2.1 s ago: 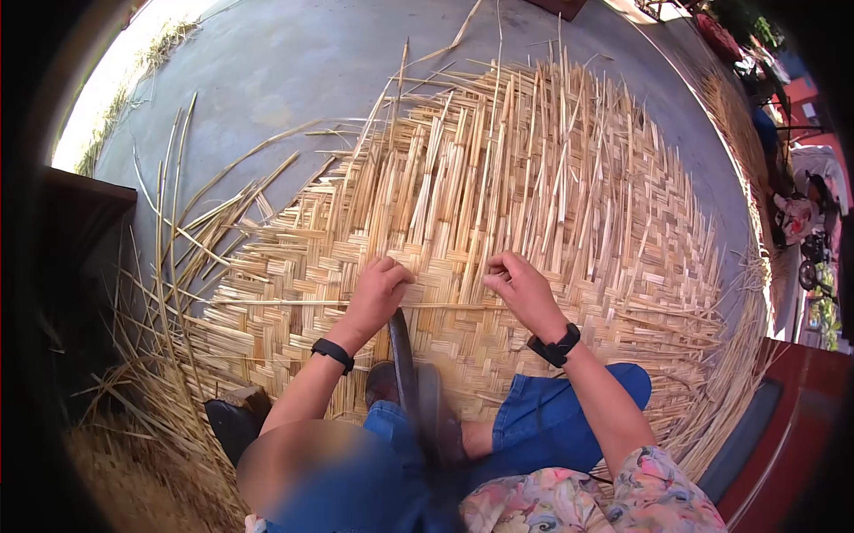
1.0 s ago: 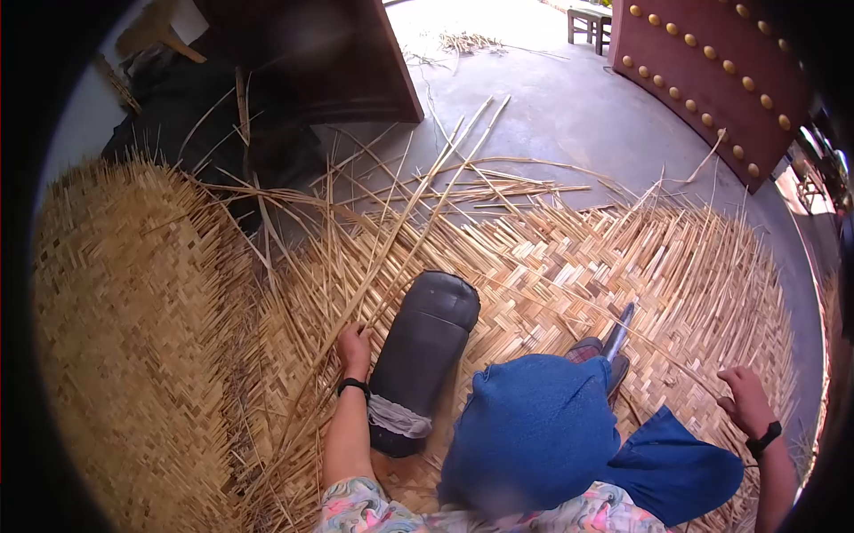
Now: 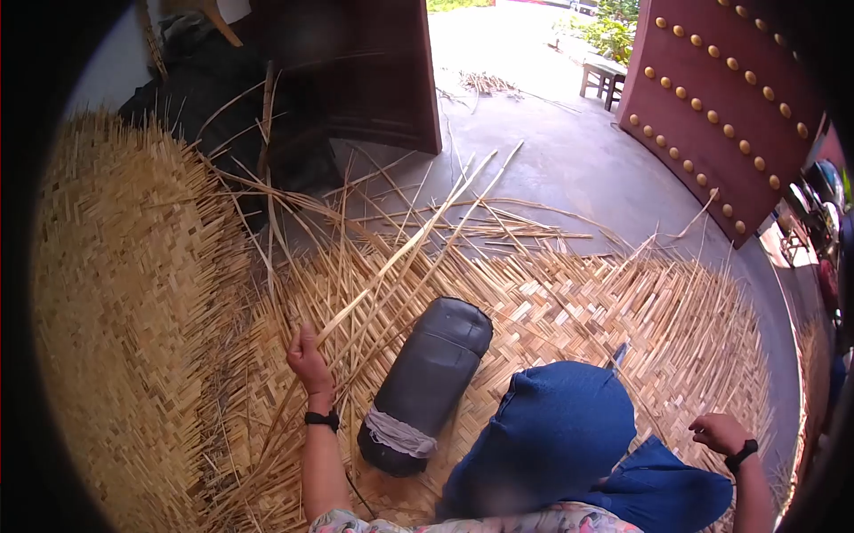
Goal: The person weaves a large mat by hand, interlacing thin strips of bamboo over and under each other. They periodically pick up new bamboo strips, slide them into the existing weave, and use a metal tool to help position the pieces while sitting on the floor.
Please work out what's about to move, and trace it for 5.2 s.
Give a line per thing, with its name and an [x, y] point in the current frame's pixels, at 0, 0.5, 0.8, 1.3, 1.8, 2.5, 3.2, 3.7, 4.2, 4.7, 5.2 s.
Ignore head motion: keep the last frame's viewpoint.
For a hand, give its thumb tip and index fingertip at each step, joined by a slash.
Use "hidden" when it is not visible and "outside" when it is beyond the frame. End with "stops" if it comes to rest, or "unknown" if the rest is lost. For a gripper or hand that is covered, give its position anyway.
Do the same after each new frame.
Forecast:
long flat bamboo strip: [350, 309] [620, 281] [588, 341] [665, 320] [745, 416] [694, 415] [682, 509] [788, 432] [726, 441] [767, 415] [712, 414]
left hand: [320, 326]/[323, 339] [588, 400]/[601, 376] [582, 289]/[602, 277] [596, 202]/[608, 206] [635, 252]/[638, 257] [662, 309]/[660, 307] [607, 193]/[609, 198] [785, 209]/[779, 199] [707, 312]/[704, 311] [705, 327]/[705, 326] [700, 340]/[700, 331]
right hand: [695, 441]/[695, 431] [630, 327]/[599, 347] [622, 377]/[621, 364] [687, 351]/[664, 362] unknown

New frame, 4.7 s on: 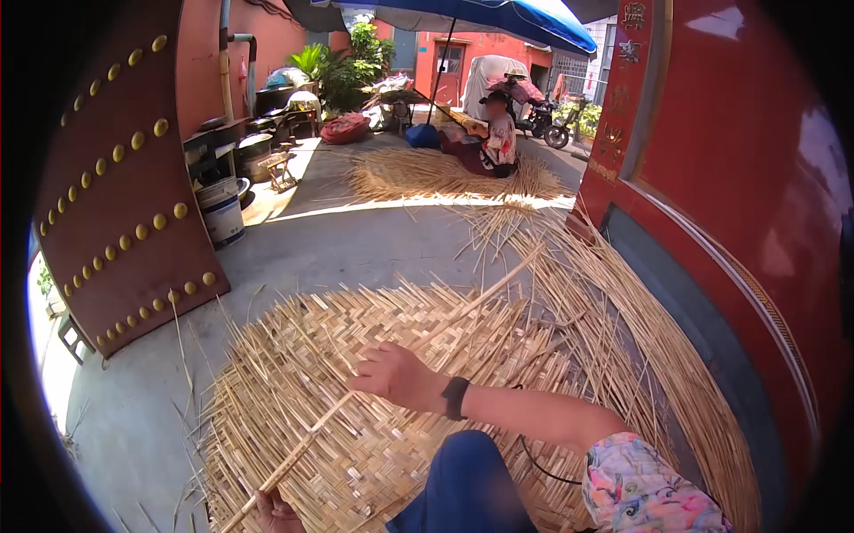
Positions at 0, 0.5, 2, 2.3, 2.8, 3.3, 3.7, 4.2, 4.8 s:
long flat bamboo strip: [387, 366] [366, 464] hidden hidden hidden hidden hidden [316, 422] [296, 480]
left hand: [257, 493]/[257, 485] [272, 497]/[263, 493] [325, 432]/[319, 428] [318, 435]/[318, 427] [321, 412]/[328, 404] [301, 376]/[330, 377] [312, 374]/[316, 374] [262, 465]/[256, 462] [275, 486]/[284, 483]
right hand: [368, 389]/[357, 388] [398, 464]/[401, 455] [350, 405]/[349, 408] [345, 404]/[343, 403] [359, 384]/[351, 383] [359, 376]/[360, 384] [366, 405]/[363, 409] [369, 391]/[366, 389] [391, 402]/[389, 395]

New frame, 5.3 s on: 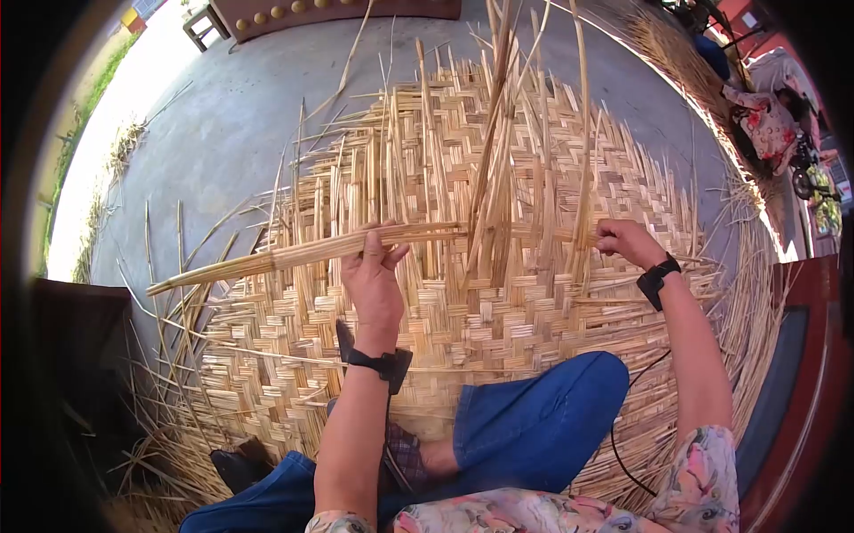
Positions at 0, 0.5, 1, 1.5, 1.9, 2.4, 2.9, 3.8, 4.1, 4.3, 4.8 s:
long flat bamboo strip: [434, 232] [415, 272] [416, 274] [393, 293] [396, 262] [425, 228] [355, 287] [333, 268] [335, 274] [333, 276] [332, 251]
left hand: [376, 236]/[381, 225] [405, 265]/[409, 272] [407, 267]/[412, 268] [374, 254]/[381, 246] [413, 222]/[420, 220] [396, 211]/[434, 230] [381, 276]/[380, 270] [357, 246]/[344, 246] [364, 259]/[358, 258] [367, 256]/[362, 253] [352, 252]/[353, 249]
right hand: [598, 249]/[602, 246] [586, 267]/[592, 264] [586, 262]/[587, 257] [447, 284]/[441, 269] [442, 277]/[449, 275] [446, 274]/[447, 265] [459, 273]/[447, 248] [448, 421]/[425, 406] [377, 275]/[377, 263] [374, 274]/[383, 272] [383, 242]/[400, 236]

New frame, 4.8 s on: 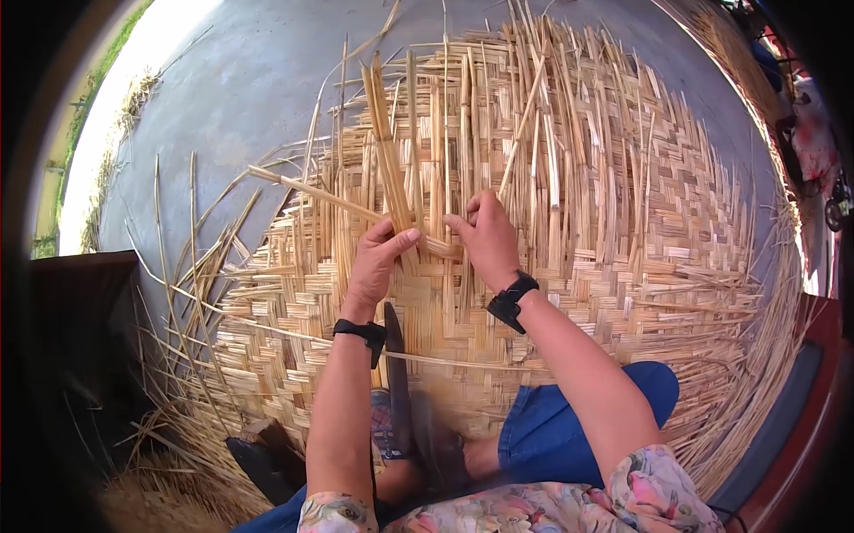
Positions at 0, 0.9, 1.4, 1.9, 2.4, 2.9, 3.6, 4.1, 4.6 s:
long flat bamboo strip: [387, 224] [383, 227] [363, 251] [367, 270] [325, 280] [306, 276] [312, 244] [358, 209] [358, 196]
left hand: [413, 228]/[413, 224] [398, 222]/[400, 211] [384, 245]/[385, 241] [317, 265]/[305, 242] [62, 392]/[61, 382] [326, 251]/[335, 244] [367, 235]/[367, 215] [368, 247]/[367, 230] [369, 249]/[367, 231]
right hand: [451, 218]/[471, 212] [447, 224]/[449, 214] [525, 253]/[530, 214] [604, 297]/[606, 266] [509, 285]/[509, 280] [379, 272]/[378, 260] [379, 258]/[381, 254] [382, 246]/[398, 249] [379, 247]/[398, 251]

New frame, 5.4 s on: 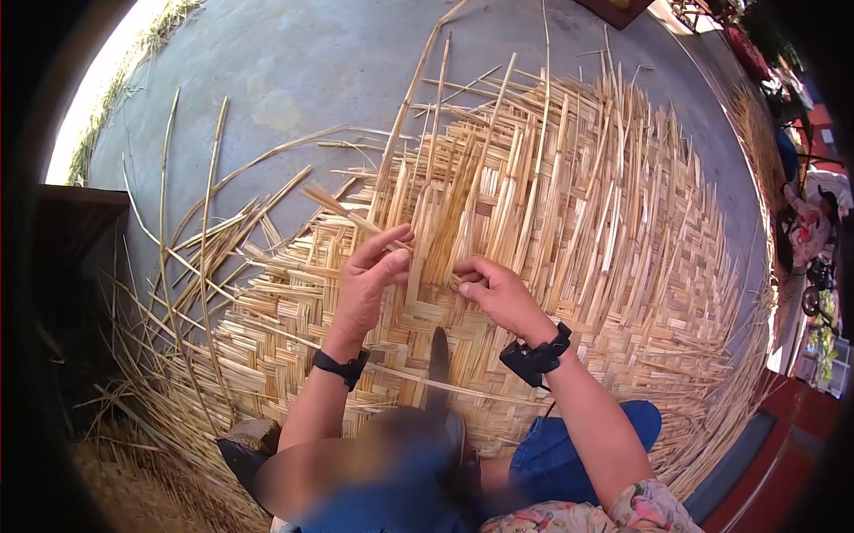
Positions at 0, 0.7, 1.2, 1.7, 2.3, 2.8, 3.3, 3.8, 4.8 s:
long flat bamboo strip: [394, 240] [357, 306] [367, 268] [370, 238] hidden hidden hidden hidden hidden
left hand: [407, 259]/[407, 237] [357, 233]/[362, 234] [392, 253]/[389, 235] [355, 244]/[358, 223] [338, 255]/[335, 240] [335, 281]/[320, 264] [417, 255]/[412, 247] [419, 235]/[408, 229] [472, 226]/[466, 215]
right hand: [461, 286]/[455, 271] [402, 301]/[397, 288] [401, 290]/[407, 287] [401, 239]/[414, 233] [450, 317]/[464, 275] [467, 355]/[467, 318] [645, 446]/[646, 434] [641, 430]/[639, 423] [643, 429]/[640, 422]

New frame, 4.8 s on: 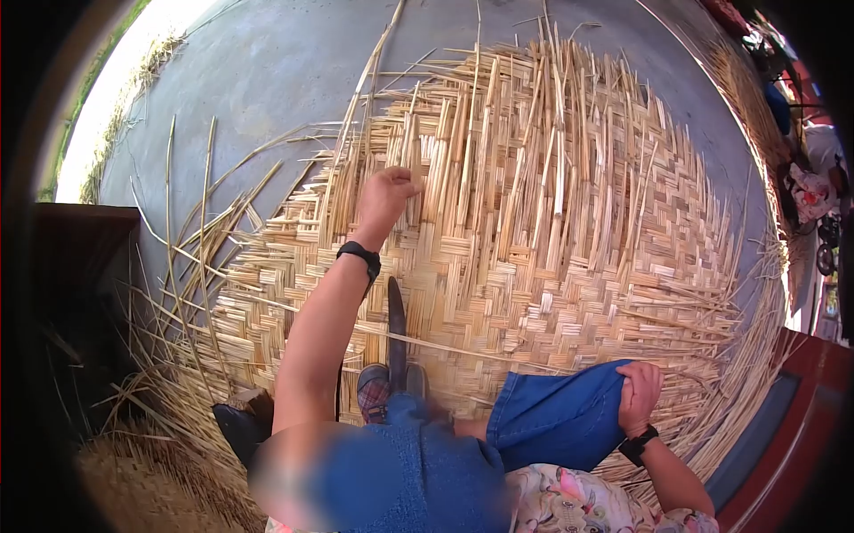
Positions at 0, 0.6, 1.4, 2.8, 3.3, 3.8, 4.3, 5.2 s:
left hand: [415, 187]/[411, 179] [380, 278]/[396, 258] [393, 199]/[381, 212] [349, 225]/[345, 204] [381, 220]/[367, 208] [420, 260]/[407, 249] [462, 300]/[455, 267] unknown
right hand: [628, 380]/[623, 373] [630, 383]/[625, 376] [626, 383]/[621, 376] [474, 257]/[478, 236] [464, 268]/[476, 262] [466, 284]/[483, 276] [570, 297]/[585, 262] [641, 290]/[638, 282]

